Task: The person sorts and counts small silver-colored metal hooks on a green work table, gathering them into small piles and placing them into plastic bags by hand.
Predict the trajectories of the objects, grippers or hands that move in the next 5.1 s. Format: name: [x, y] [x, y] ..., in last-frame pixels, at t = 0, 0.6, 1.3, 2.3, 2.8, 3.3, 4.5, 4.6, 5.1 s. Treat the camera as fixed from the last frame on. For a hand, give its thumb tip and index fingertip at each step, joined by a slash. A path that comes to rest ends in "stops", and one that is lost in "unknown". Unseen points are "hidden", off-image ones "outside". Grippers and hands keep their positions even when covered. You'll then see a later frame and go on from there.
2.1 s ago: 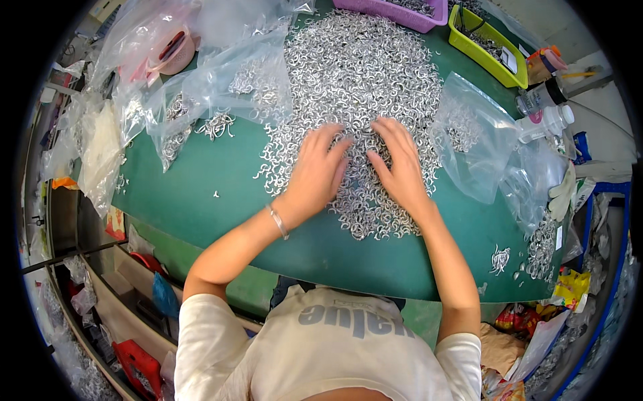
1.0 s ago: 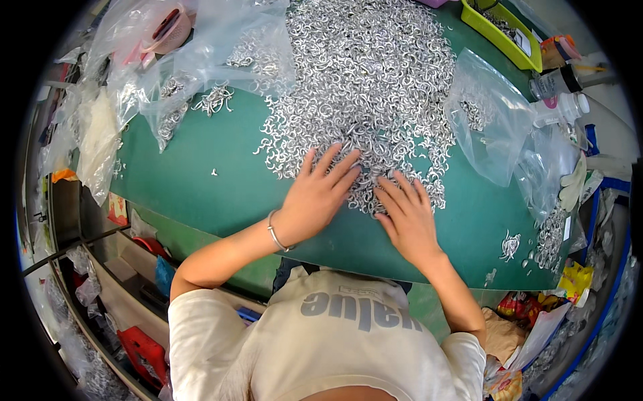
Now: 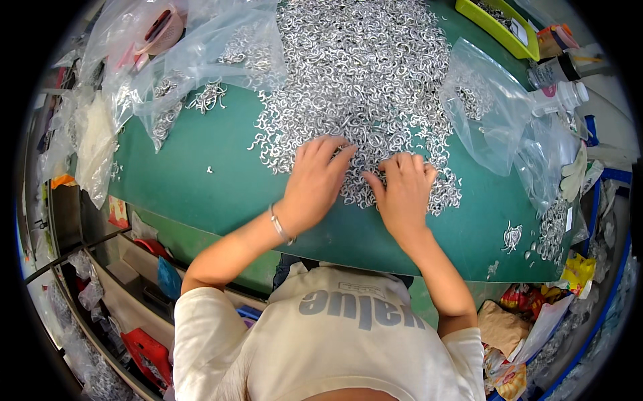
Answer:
left hand: [342, 170]/[354, 149] [355, 146]/[360, 136] [361, 152]/[367, 142] [364, 139]/[369, 136] [366, 150]/[369, 153] [374, 183]/[377, 176] [387, 138]/[390, 128] [389, 138]/[392, 128] [356, 143]/[366, 140]
right hand: [369, 174]/[382, 170] [375, 175]/[379, 170] [381, 146]/[385, 139] [391, 152]/[397, 144] [398, 154]/[393, 153] [390, 178]/[377, 164] [445, 178]/[453, 164] [429, 165]/[437, 144] [387, 178]/[394, 145]

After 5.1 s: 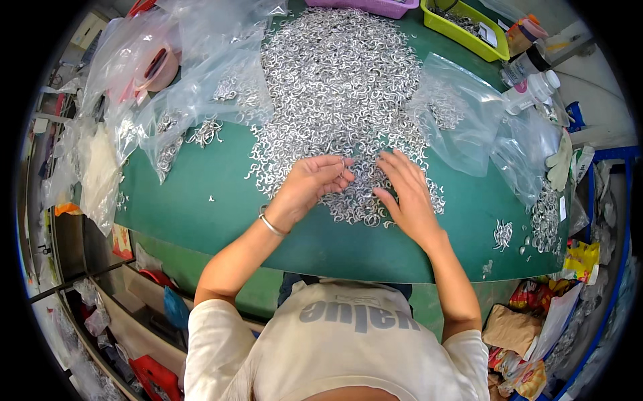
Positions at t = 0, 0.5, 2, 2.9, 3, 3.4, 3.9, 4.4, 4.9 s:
small bunch of long silver hooks: hidden hidden hidden [348, 162] [356, 159] [368, 191] [501, 231] stops
left hand: [340, 165]/[350, 162] [293, 191]/[296, 180] [303, 183]/[311, 171] [308, 176]/[310, 161] [314, 180]/[317, 163] [332, 196]/[337, 178] [333, 180]/[336, 164] [357, 180]/[357, 170] [336, 182]/[340, 163]
right hand: [373, 194]/[376, 163] [347, 187]/[347, 155] [355, 169]/[348, 162] [349, 167]/[349, 160] [353, 163]/[353, 159] [384, 173]/[369, 182] [503, 227]/[504, 226] [438, 204]/[441, 191] [468, 210]/[468, 207]

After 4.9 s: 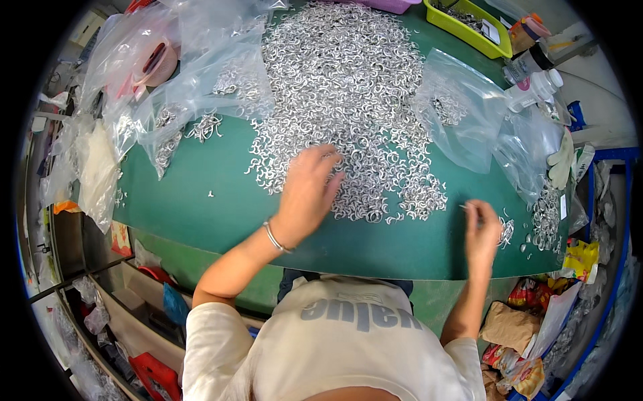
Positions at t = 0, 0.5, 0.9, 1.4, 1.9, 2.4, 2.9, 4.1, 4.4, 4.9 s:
handful of curved silver hooks: hidden hidden hidden [331, 165] [338, 157] [361, 201] [361, 207] [362, 221] [366, 221] [372, 178]
left hand: [338, 177]/[342, 158] [314, 163]/[323, 150] [327, 181]/[336, 168] [336, 166]/[337, 156] [339, 160]/[348, 145] [363, 187]/[381, 187] [359, 197]/[374, 184] [372, 207]/[388, 212] [377, 205]/[390, 205] [392, 175]/[392, 181]
right hand: [470, 206]/[470, 204] [429, 196]/[435, 178] [383, 212]/[376, 194] [360, 146]/[365, 137] [367, 153]/[364, 150] [386, 187]/[389, 181] [412, 196]/[413, 194] [413, 188]/[420, 185] [415, 182]/[421, 182] [427, 171]/[433, 166]

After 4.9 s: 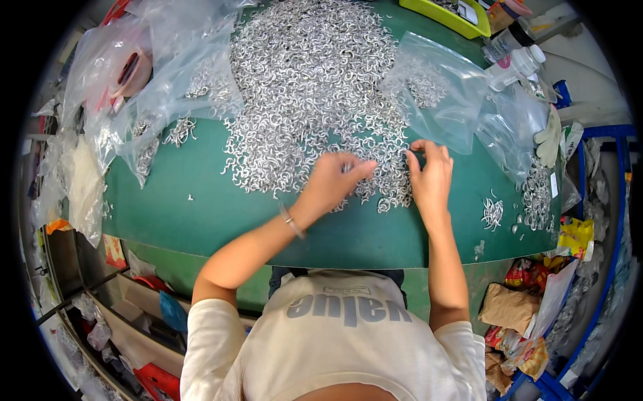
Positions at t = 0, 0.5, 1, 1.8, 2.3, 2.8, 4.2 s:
handful of curved silver hooks: [347, 167] [353, 136] [333, 202] [177, 147] [144, 117] hidden hidden
left hand: [367, 163]/[369, 169] [370, 144]/[369, 142] [338, 185]/[356, 186] [168, 138]/[169, 126] [131, 110]/[135, 107] [300, 193]/[305, 165] [290, 189]/[289, 184]
right hand: [406, 155]/[412, 150] [410, 158]/[413, 155] [387, 185]/[389, 179] [382, 192]/[379, 189] [384, 193]/[381, 190] [324, 212]/[320, 176] [341, 171]/[332, 165]

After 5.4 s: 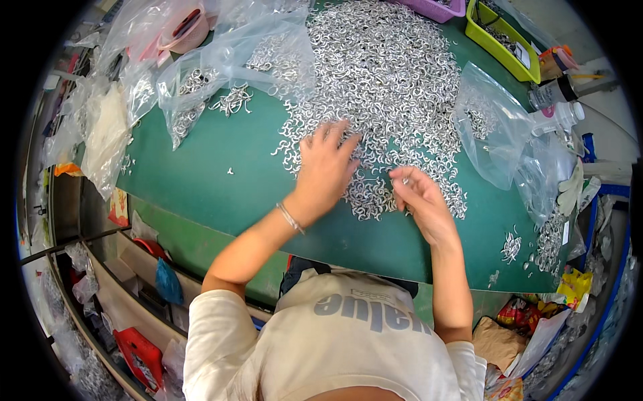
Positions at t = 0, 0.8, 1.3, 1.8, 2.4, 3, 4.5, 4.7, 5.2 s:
small bunch of ring-shaped silver hooks: [406, 182] [410, 159] [354, 179] [320, 196] hidden hidden [339, 163] [340, 161] [350, 171]
left hand: [357, 160]/[360, 137] [342, 120]/[347, 110] [351, 164]/[370, 165] [325, 179]/[337, 172] [315, 151]/[327, 144] [326, 148]/[328, 139] [361, 169]/[359, 162] [363, 167]/[360, 158] [368, 173]/[367, 164]
right hand: [396, 178]/[393, 174] [416, 129]/[407, 140] [383, 167]/[369, 163] [328, 166]/[326, 141] [346, 165]/[347, 135] [350, 154]/[347, 131] [365, 170]/[362, 160] [377, 162]/[378, 153] [381, 168]/[381, 157]

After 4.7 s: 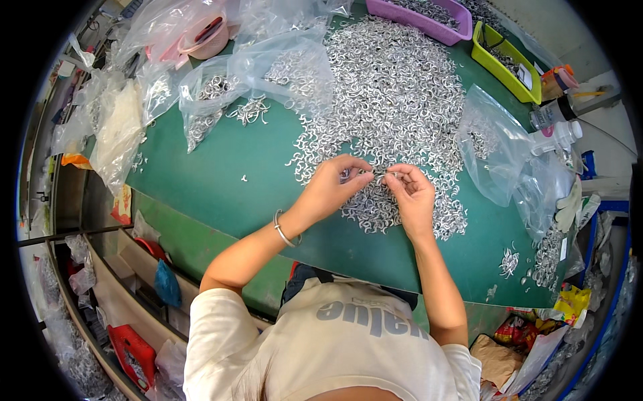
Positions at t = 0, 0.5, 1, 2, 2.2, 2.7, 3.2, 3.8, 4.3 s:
small bunch of ring-shaped silver hooks: [349, 175] [357, 185] hidden hidden hidden hidden [359, 195] [347, 208] hidden
small silver hook: hidden hidden hidden hidden hidden hidden [388, 197] [378, 211] [341, 225]
left hand: [370, 181]/[367, 173] [375, 188]/[374, 179] [369, 197]/[375, 188] [347, 187]/[349, 177] [366, 183]/[368, 173] [371, 181]/[372, 173] [381, 203]/[381, 203] [372, 212]/[371, 214] [332, 231]/[329, 228]
right hand: [383, 178]/[384, 169] [386, 183]/[387, 173] [390, 186]/[388, 178] [408, 186]/[397, 187] [389, 183]/[386, 181] [416, 191]/[409, 189] [395, 199]/[385, 189] [380, 210]/[375, 207] [365, 217]/[369, 206]

